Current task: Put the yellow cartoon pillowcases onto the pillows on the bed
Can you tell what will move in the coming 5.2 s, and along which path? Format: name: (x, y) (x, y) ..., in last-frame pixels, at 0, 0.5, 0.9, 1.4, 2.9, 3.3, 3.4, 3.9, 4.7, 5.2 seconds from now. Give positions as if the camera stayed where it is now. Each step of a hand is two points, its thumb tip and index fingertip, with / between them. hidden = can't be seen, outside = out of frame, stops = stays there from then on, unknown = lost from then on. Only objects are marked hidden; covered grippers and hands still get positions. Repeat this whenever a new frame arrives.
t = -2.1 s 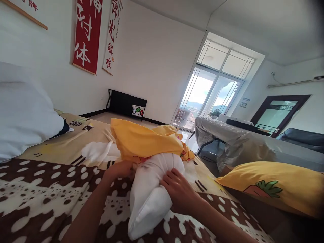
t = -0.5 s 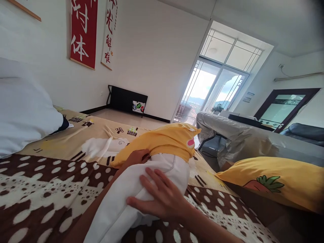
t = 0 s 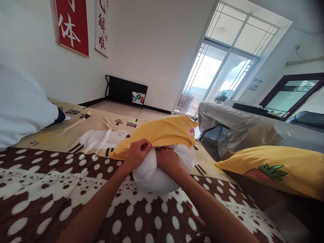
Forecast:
white pillow insert: (157, 174) (158, 177) (154, 161) (173, 141) hidden (170, 181) (161, 174) (130, 152) (111, 164) (124, 171)
yellow rabbit-print pillowcase: (159, 134) (161, 136) (158, 126) (146, 131) (160, 138) (169, 135) (166, 135) (150, 126) (138, 129) (156, 133)
left hand: (151, 146)/(149, 150) (152, 152)/(153, 156) (142, 142)/(142, 145) (154, 153)/(154, 158) (173, 174)/(173, 185) (147, 153)/(151, 162) (142, 148)/(144, 154) (107, 130)/(108, 133) (148, 147)/(150, 151) (184, 183)/(179, 196)
right hand: (158, 153)/(157, 154) (161, 159)/(158, 156) (160, 179)/(161, 161) (149, 152)/(147, 147) (153, 170)/(148, 174) (137, 175)/(132, 167) (139, 178)/(131, 167) (150, 166)/(147, 153) (139, 164)/(139, 152) unknown

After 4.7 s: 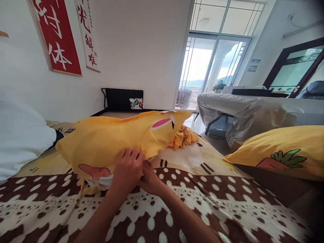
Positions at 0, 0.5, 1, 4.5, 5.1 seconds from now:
white pillow insert: (103, 182) (116, 188) (130, 194) (132, 143) (151, 187)
yellow rabbit-print pillowcase: (124, 140) (132, 146) (160, 147) (146, 195) (150, 235)
left hand: (138, 157)/(140, 161) (171, 197)/(168, 213) (116, 175)/(123, 176) unknown

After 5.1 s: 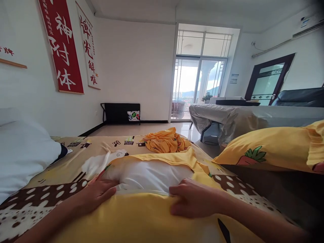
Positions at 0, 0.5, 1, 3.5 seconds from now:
white pillow insert: (147, 178) (132, 159) (150, 171) (138, 192)
yellow rabbit-print pillowcase: (147, 209) (153, 205) (160, 213) (142, 159)
left hand: (117, 186)/(116, 196) (120, 175)/(123, 171) (119, 184)/(105, 188) (99, 151)/(105, 132)
right hand: (173, 203)/(181, 203) (176, 145)/(189, 149) (197, 167)/(212, 167) (198, 153)/(200, 155)

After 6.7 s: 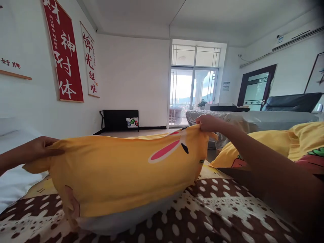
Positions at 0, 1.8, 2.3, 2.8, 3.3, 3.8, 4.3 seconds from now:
white pillow insert: (124, 219) (132, 150) (143, 173) (157, 207) outside outside outside
yellow rabbit-print pillowcase: (129, 174) (139, 88) (152, 115) (165, 143) (151, 163) (109, 174) (97, 182)
right hand: (202, 129)/(200, 129) (195, 64)/(193, 62) unknown

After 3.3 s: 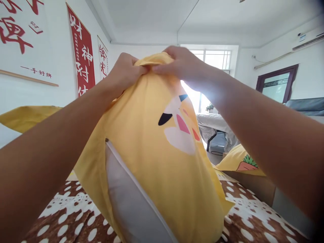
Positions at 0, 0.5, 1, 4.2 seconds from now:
white pillow insert: (132, 206) (111, 211) (101, 217) (134, 194)
yellow rabbit-print pillowcase: (154, 152) (122, 161) (114, 164) (132, 158)
left hand: (148, 70)/(143, 76) (86, 82)/(82, 80) (71, 92)/(62, 94) (87, 132)/(83, 126)

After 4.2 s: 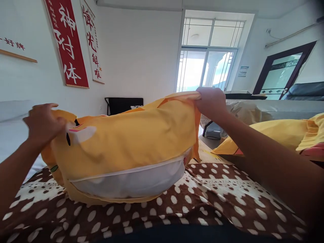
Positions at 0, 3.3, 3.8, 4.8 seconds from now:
white pillow insert: (132, 182) (171, 132) (156, 144) (150, 144)
yellow rabbit-print pillowcase: (129, 145) (159, 153) (156, 168) (151, 153)
left hand: (72, 115)/(66, 108) (125, 143)/(126, 140) (134, 148)/(133, 152) (119, 117)/(110, 124)
right hand: (196, 97)/(196, 101) (194, 148)/(198, 149) (179, 153)/(183, 161) (178, 126)/(187, 130)

